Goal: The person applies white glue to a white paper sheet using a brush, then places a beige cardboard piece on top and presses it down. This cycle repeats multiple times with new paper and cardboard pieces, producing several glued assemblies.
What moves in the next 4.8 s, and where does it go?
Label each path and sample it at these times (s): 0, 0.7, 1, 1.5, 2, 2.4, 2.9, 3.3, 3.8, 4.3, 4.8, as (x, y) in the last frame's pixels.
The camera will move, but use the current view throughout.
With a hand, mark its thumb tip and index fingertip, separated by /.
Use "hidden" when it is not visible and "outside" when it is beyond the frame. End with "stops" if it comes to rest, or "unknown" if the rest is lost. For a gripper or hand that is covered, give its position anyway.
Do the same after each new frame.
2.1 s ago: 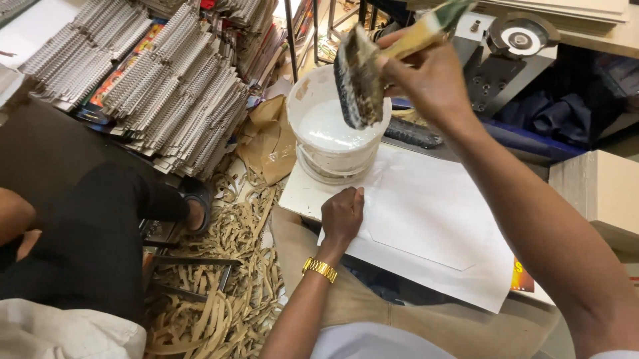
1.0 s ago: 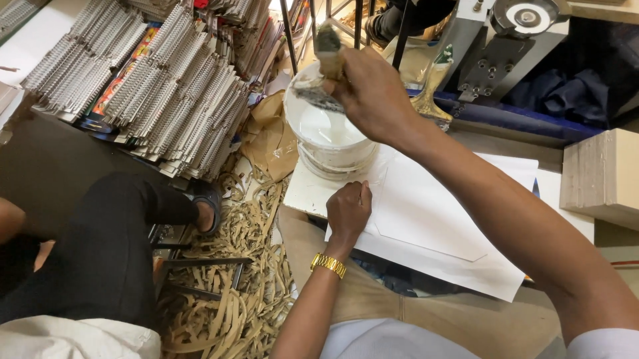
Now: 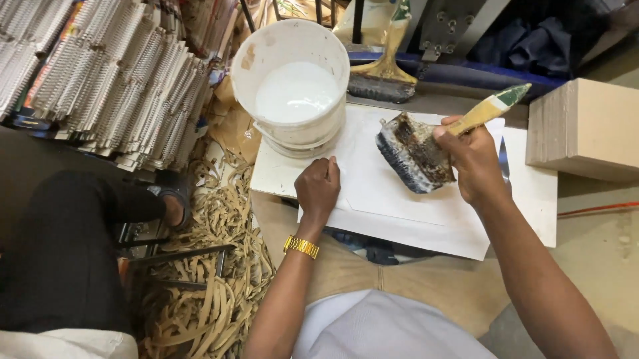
wide glue brush with yellow and green handle: (437, 140) (389, 139) (420, 144) (469, 191) (414, 247) (398, 223) (367, 207) (384, 220) (386, 156) (430, 140) (458, 178)
left hand: (331, 159)/(331, 177) (330, 158)/(331, 177) (330, 159)/(330, 176) (331, 159)/(332, 176) (330, 159)/(330, 177) (330, 158)/(330, 177) (313, 156)/(326, 174) (308, 155)/(322, 172) (312, 153)/(323, 169) (317, 154)/(323, 173) (323, 152)/(329, 169)
right hand: (433, 133)/(440, 122) (379, 149)/(386, 130) (408, 142)/(425, 133) (457, 181)/(477, 183) (412, 245)/(402, 237) (393, 225)/(385, 214) (363, 205)/(355, 197) (375, 226)/(369, 215) (377, 163)/(382, 146) (423, 139)/(436, 131) (450, 176)/(463, 173)

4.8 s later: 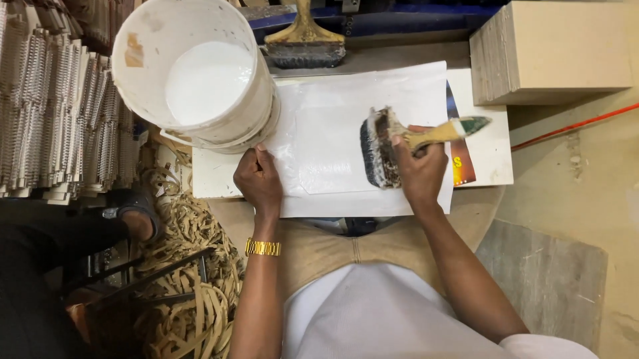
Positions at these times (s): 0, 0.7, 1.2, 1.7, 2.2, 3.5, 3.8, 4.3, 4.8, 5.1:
wide glue brush with yellow and green handle: (407, 141) (373, 229) (337, 180) (442, 109) (365, 56) (355, 53) stops
beige cardboard piece: (570, 46) (570, 46) (570, 46) (570, 46) (570, 46) (575, 43) (590, 43) (449, 224) (387, 180) (400, 201)
left hand: (257, 146)/(270, 163) (258, 146)/(271, 163) (248, 147)/(267, 163) (255, 147)/(267, 165) (258, 148)/(267, 169) (240, 158)/(261, 168) (234, 162)/(255, 170) (352, 200)/(385, 200) (330, 196)/(312, 173) (329, 209)/(339, 213)
right hand: (398, 141)/(411, 134) (363, 225)/(353, 217) (324, 190)/(325, 174) (434, 104)/(450, 98) (358, 68)/(358, 48) (519, 62)/(551, 71) (558, 59)/(561, 70) (536, 174)/(513, 183) (442, 194)/(450, 180) (466, 182)/(455, 164)

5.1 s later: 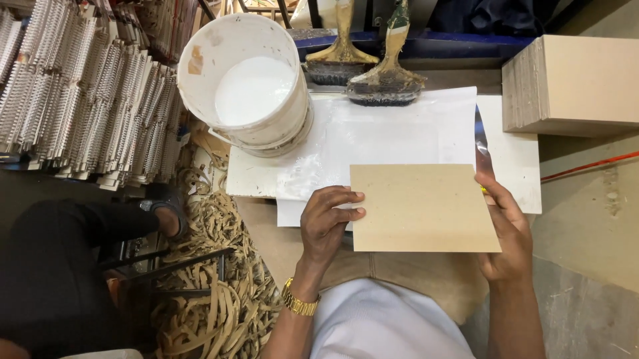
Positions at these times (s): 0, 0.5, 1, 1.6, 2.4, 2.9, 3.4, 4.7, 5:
beige cardboard piece: (421, 208) (425, 174) (391, 165) (385, 160) stops
left hand: (352, 208)/(361, 213) (323, 172)/(321, 157) (327, 174)/(329, 151) (327, 172)/(331, 152) (329, 170)/(332, 150) (329, 169)/(332, 149) (332, 166)/(330, 149) (330, 171)/(333, 151) (330, 170)/(332, 151)
right hand: (490, 197)/(480, 180) (470, 195)/(483, 186) (443, 176)/(452, 165) (435, 167)/(446, 155) (436, 174)/(437, 156) stops

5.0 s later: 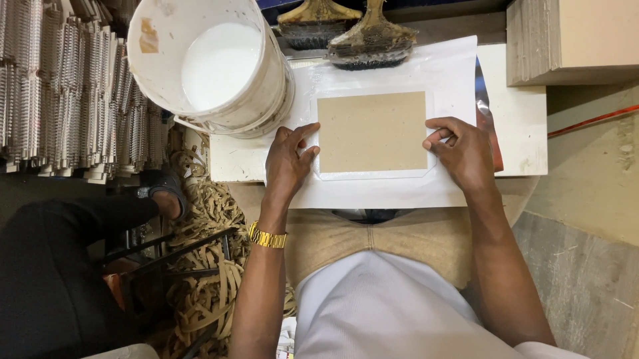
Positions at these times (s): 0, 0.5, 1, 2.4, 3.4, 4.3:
left hand: (315, 149)/(316, 127) (316, 149)/(316, 127) (315, 149)/(316, 128) (317, 150)/(317, 129) (339, 153)/(350, 133) (345, 149)/(355, 113)
right hand: (429, 145)/(428, 125) (429, 145)/(429, 126) (429, 145)/(429, 126) (429, 146)/(429, 126) (399, 150)/(386, 122) (405, 157)/(379, 122)

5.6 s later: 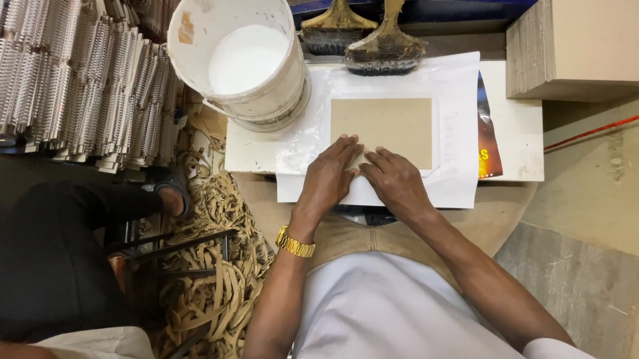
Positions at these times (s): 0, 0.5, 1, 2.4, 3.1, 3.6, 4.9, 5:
wide glue brush with yellow and green handle: (387, 38) (387, 38) (387, 38) (387, 38) (387, 38) (387, 38) (366, 35) outside
beige cardboard piece: (381, 134) (383, 134) (384, 128) hidden outside hidden hidden hidden
printed cover sheet with white back and clipped corners: (381, 134) (383, 135) (384, 130) (314, 150) outside hidden hidden hidden
left hand: (357, 172)/(362, 149) (358, 198)/(369, 193) (352, 187)/(363, 181) (271, 204)/(253, 205) outside unknown
right hand: (364, 172)/(362, 166) (361, 173)/(363, 170) (368, 166)/(373, 164) (470, 174)/(455, 178) (458, 177)/(447, 177) (453, 182)/(444, 182) (370, 43)/(369, 19) outside

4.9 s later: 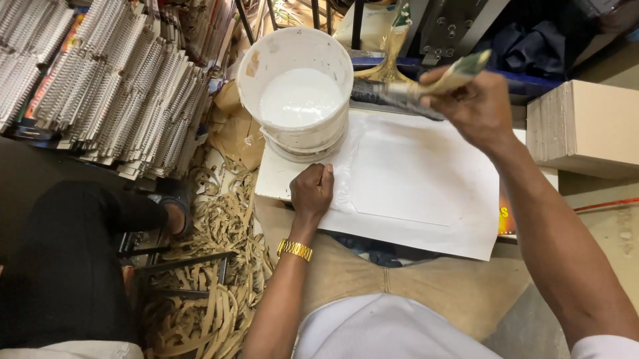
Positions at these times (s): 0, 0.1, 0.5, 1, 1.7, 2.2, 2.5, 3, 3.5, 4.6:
wide glue brush with yellow and green handle: (419, 92) (447, 54) (317, 34) (297, 42) (401, 100) (412, 141) (392, 148) (486, 165) (517, 194) (388, 209)
right hand: (422, 99)/(425, 80) (428, 59)/(443, 41) (311, 36)/(315, 23) (289, 47)/(293, 31) (410, 83)/(408, 83) (402, 150)/(408, 132) (386, 155)/(390, 137) (468, 160)/(491, 158) (494, 188)/(511, 186) (386, 210)/(377, 203)

